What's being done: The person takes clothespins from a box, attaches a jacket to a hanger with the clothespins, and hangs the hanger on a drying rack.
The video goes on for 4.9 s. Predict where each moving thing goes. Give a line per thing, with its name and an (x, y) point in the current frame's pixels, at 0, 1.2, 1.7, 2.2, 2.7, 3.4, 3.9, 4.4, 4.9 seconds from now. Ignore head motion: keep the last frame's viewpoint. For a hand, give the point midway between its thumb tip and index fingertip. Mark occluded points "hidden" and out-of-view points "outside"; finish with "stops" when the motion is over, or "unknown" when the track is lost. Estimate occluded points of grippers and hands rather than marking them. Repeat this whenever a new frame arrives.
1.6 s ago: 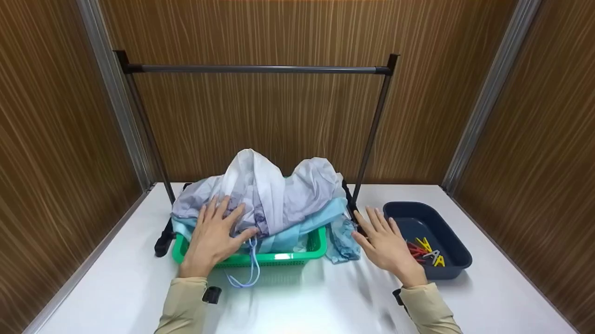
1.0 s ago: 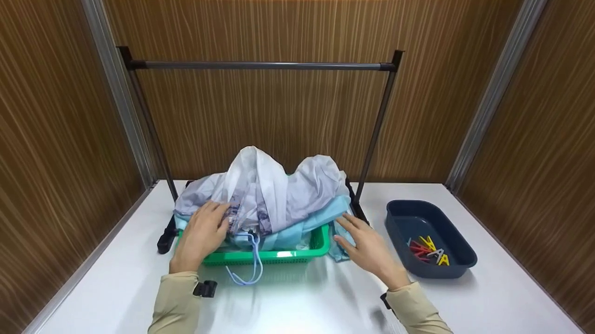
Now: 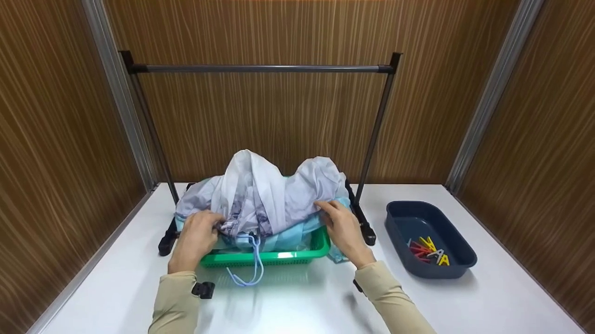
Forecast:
lavender and white jacket: (266, 194) (265, 187) (265, 181) (266, 179) (267, 179) (271, 180) stops
pale blue hanger: (253, 236) (258, 217) (266, 204) (271, 195) (281, 189) (277, 159) (272, 151) stops
left hand: (225, 224) (207, 201) (206, 196) (206, 195) (212, 196) (214, 194) (212, 192) stops
right hand: (324, 206) (329, 189) (335, 177) (335, 175) (335, 178) (333, 187) (327, 199) (329, 213) (353, 218)

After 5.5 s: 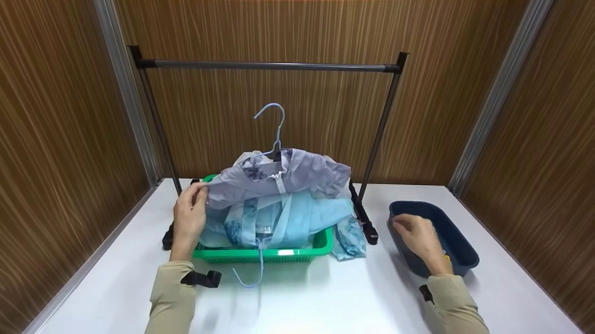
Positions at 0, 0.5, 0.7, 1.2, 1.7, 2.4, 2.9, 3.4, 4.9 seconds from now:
red clothespin: hidden hidden hidden hidden (419, 245) (420, 238) (423, 224) hidden (364, 216)
right hand: (398, 220) (418, 227) (421, 234) (420, 244) (423, 247) (424, 238) (423, 221) (417, 211) (369, 209)

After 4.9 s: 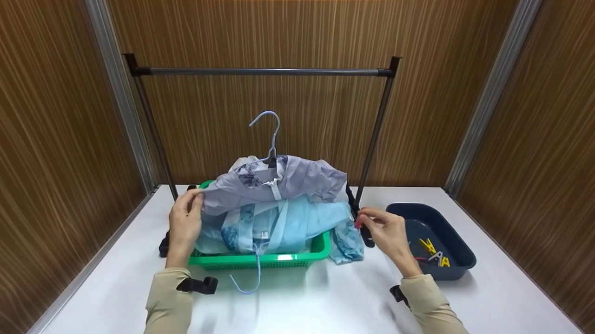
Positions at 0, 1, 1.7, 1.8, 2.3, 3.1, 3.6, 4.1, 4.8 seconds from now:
red clothespin: (360, 221) (311, 199) (289, 184) (286, 183) (269, 178) (235, 170) (223, 175) stops
right hand: (365, 213) (316, 192) (296, 180) (293, 179) (273, 173) (237, 163) (221, 170) (225, 173) (229, 171)

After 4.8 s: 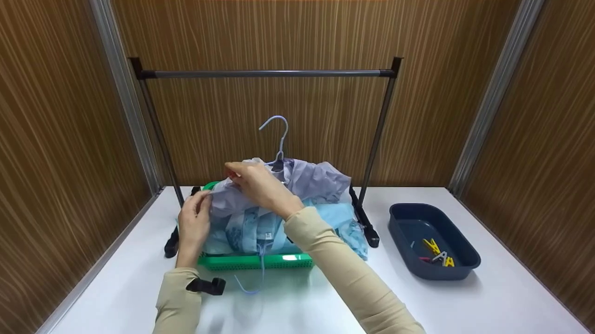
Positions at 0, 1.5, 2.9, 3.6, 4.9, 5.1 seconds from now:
right hand: (234, 173) (291, 196) (364, 206) (395, 210) (425, 243) (426, 243)

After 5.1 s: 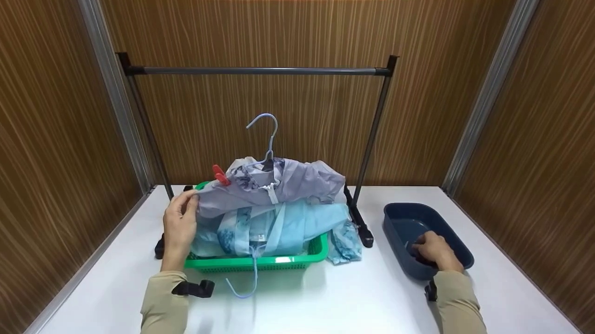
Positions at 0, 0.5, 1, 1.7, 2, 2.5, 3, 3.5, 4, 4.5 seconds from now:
yellow clothespin: hidden (416, 236) (410, 221) (371, 211) (363, 207) (344, 198) (330, 181) (319, 164) (313, 167) (313, 161)
right hand: (420, 243) (420, 227) (411, 212) (378, 205) (370, 201) (352, 192) (338, 177) (327, 158) (319, 161) (319, 160)

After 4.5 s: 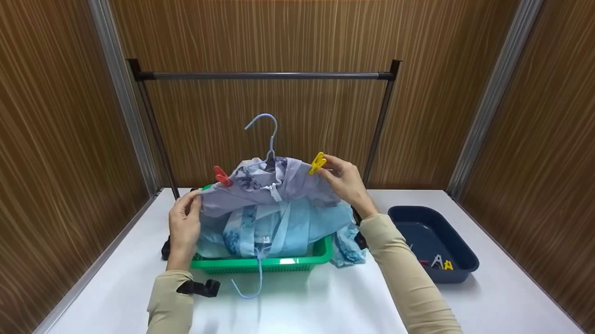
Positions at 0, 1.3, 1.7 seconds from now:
pale blue hanger: (271, 155) (279, 157) (289, 146)
red clothespin: (222, 176) (229, 170) (240, 155)
yellow clothespin: (317, 163) (323, 167) (332, 162)
left hand: (207, 191) (205, 189) (220, 214)
right hand: (323, 163) (336, 179) (343, 176)

